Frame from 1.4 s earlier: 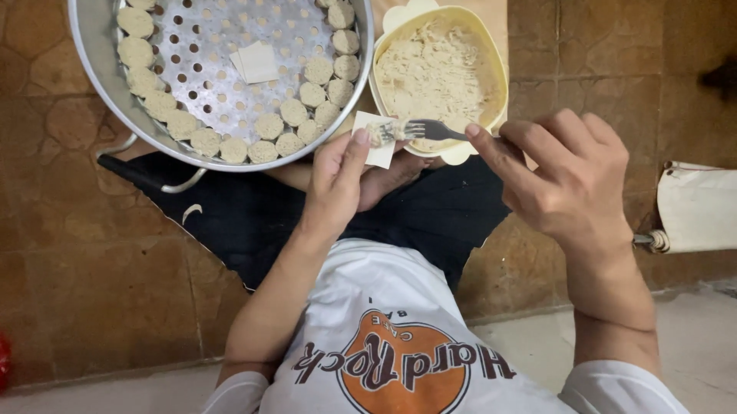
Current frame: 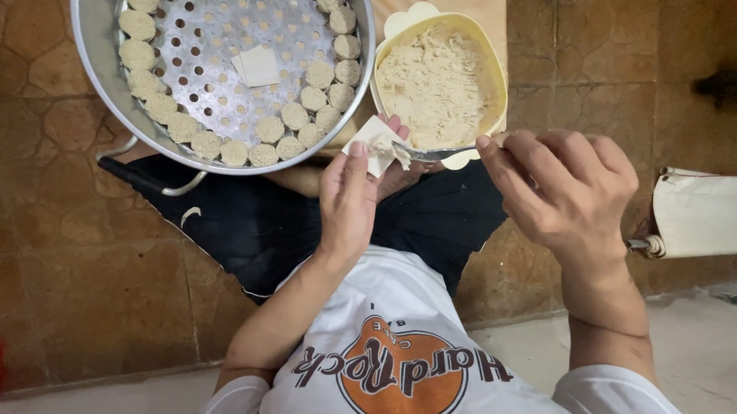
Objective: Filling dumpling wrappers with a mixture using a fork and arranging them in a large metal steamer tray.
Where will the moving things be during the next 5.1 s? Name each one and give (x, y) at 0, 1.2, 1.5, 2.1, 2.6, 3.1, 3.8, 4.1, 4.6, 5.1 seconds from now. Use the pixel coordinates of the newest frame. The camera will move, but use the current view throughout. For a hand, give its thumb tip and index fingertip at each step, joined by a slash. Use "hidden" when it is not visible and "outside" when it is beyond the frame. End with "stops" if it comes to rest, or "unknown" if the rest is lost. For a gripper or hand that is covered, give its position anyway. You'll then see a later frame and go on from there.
metal fork: (455, 151) (451, 146) (502, 123) (475, 121) (444, 88) (443, 91) (443, 96) (445, 98) (468, 98) (458, 131)
square dumpling wrapper: (374, 146) (385, 149) (378, 139) (373, 137) (384, 135) stops
left hand: (358, 148)/(384, 121) (371, 155)/(393, 143) (363, 144)/(382, 122) (360, 135)/(372, 119) (371, 132)/(394, 125) (373, 132)/(394, 123) (373, 131)/(394, 123) (374, 131)/(394, 122) (372, 132)/(392, 125) (371, 137)/(391, 129)
right hand: (499, 127)/(486, 141) (491, 147)/(476, 150) (541, 122)/(530, 114) (493, 111)/(516, 123) (452, 82)/(472, 91) (458, 82)/(474, 92) (459, 90)/(473, 90) (458, 93)/(474, 95) (484, 91)/(495, 97) (482, 122)/(489, 131)

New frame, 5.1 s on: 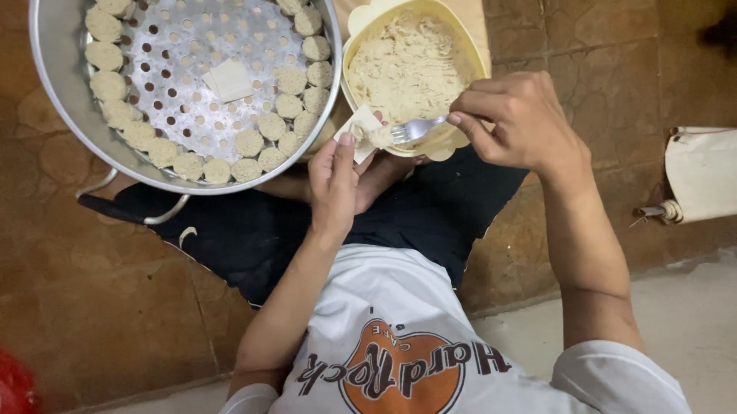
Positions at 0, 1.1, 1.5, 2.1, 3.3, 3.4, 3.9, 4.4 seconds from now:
metal fork: (435, 122) (416, 138) (411, 147) (414, 150) (431, 146) (432, 146) (440, 141) (431, 144)
square dumpling wrapper: (360, 133) (364, 142) (358, 147) (349, 153) (367, 153) (368, 154) (370, 151) (364, 150)
left hand: (346, 138)/(368, 126) (350, 152)/(368, 130) (332, 147)/(360, 137) (329, 145)/(354, 130) (351, 158)/(376, 151) (354, 158)/(378, 150) (359, 163)/(379, 146) (351, 153)/(378, 137)
right hand: (458, 111)/(467, 119) (460, 162)/(441, 132) (458, 163)/(422, 138) (462, 155)/(423, 144) (478, 119)/(449, 124) (474, 122)/(447, 124) (469, 117)/(468, 119) (478, 127)/(459, 133)

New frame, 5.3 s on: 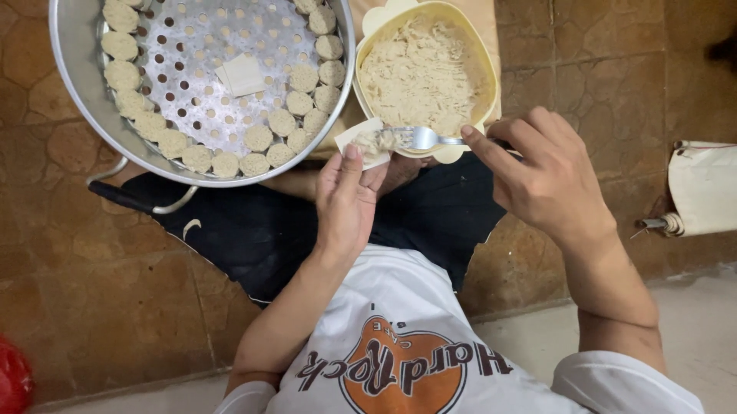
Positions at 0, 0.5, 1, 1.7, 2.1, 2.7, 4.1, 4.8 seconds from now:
metal fork: (447, 140) (447, 143) (448, 147) (464, 84) (436, 81) (430, 84) (441, 72) (430, 91)
square dumpling wrapper: (364, 144) (368, 146) (350, 139) (388, 137) (392, 138) (391, 138) (386, 134) (386, 135)
left hand: (351, 151)/(375, 142) (360, 146)/(383, 141) (337, 138)/(363, 118) (378, 134)/(404, 127) (384, 133)/(406, 130) (383, 127)/(409, 126) (377, 125)/(399, 119) (377, 125)/(400, 120)
right hand: (495, 141)/(463, 126) (491, 140)/(470, 129) (507, 139)/(490, 138) (488, 93)/(491, 88) (450, 72)/(467, 75) (448, 81)/(456, 88) (461, 69)/(466, 77) (443, 90)/(455, 96)

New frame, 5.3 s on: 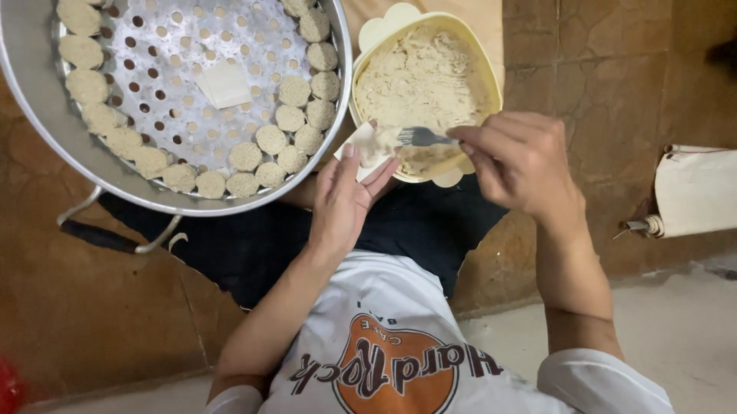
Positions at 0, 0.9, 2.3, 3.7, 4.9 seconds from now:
metal fork: (443, 139) (414, 173) (413, 188) (418, 197) (420, 202)
square dumpling wrapper: (364, 151) (340, 176) (338, 182) (325, 188) (350, 188)
left hand: (351, 148)/(373, 133) (335, 185)/(351, 135) (320, 188)/(337, 139) (307, 194)/(327, 147) (337, 185)/(359, 148)
right hand: (466, 137)/(457, 143) (457, 187)/(421, 162) (461, 188)/(422, 181) (469, 191)/(439, 183) (459, 183)/(460, 198)

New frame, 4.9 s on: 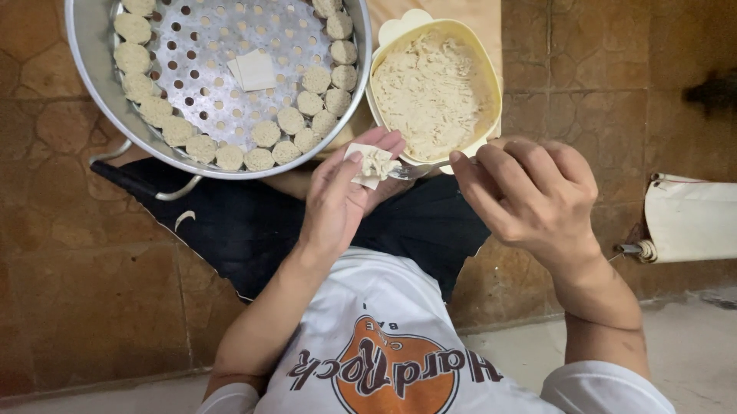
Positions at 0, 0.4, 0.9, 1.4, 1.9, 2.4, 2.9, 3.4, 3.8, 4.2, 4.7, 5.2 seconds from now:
metal fork: (438, 166) (436, 163) (445, 159) (426, 165) (435, 169) (436, 162) (427, 164) (425, 160) (424, 162) (465, 139) (470, 114) (458, 100)
square dumpling wrapper: (367, 164) (354, 159) (372, 156) (358, 151) (365, 156) (362, 157) (367, 155) (360, 155) (361, 155) (352, 154) (377, 151) (393, 145)
left hand: (357, 158)/(377, 128) (339, 151)/(350, 113) (360, 167)/(387, 132) (350, 151)/(379, 126) (355, 158)/(373, 121) (340, 155)/(368, 128) (342, 149)/(372, 124) (335, 151)/(363, 123) (334, 151)/(361, 125) (329, 148)/(352, 123) (360, 142)/(377, 128) (377, 132)/(402, 136)
right hand: (475, 145)/(474, 162) (462, 163)/(463, 148) (474, 144)/(482, 141) (467, 164)/(444, 152) (468, 171)/(441, 152) (476, 164)/(446, 144) (454, 169)/(430, 162) (462, 161)/(435, 153) (464, 166)/(429, 150) (497, 152)/(470, 142) (482, 112)/(496, 118) (470, 86)/(490, 98)

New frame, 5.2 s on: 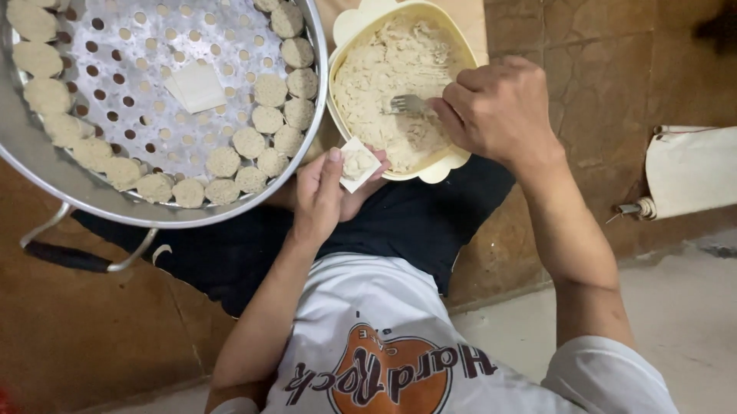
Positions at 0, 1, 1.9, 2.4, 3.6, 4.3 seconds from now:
metal fork: (425, 105) (418, 104) (447, 116) (405, 164) (384, 197) (381, 196)
square dumpling wrapper: (357, 163) (359, 164) (339, 165) (322, 175) (304, 192) (301, 195)
left hand: (337, 153)/(367, 150) (337, 153)/(368, 150) (316, 158)/(348, 147) (295, 174)/(318, 145) (278, 197)/(311, 145) (294, 184)/(317, 150)
right hand: (437, 89)/(461, 100) (430, 93)/(440, 97) (458, 110)/(474, 125) (424, 164)/(433, 160) (421, 188)/(398, 175) (442, 179)/(397, 173)

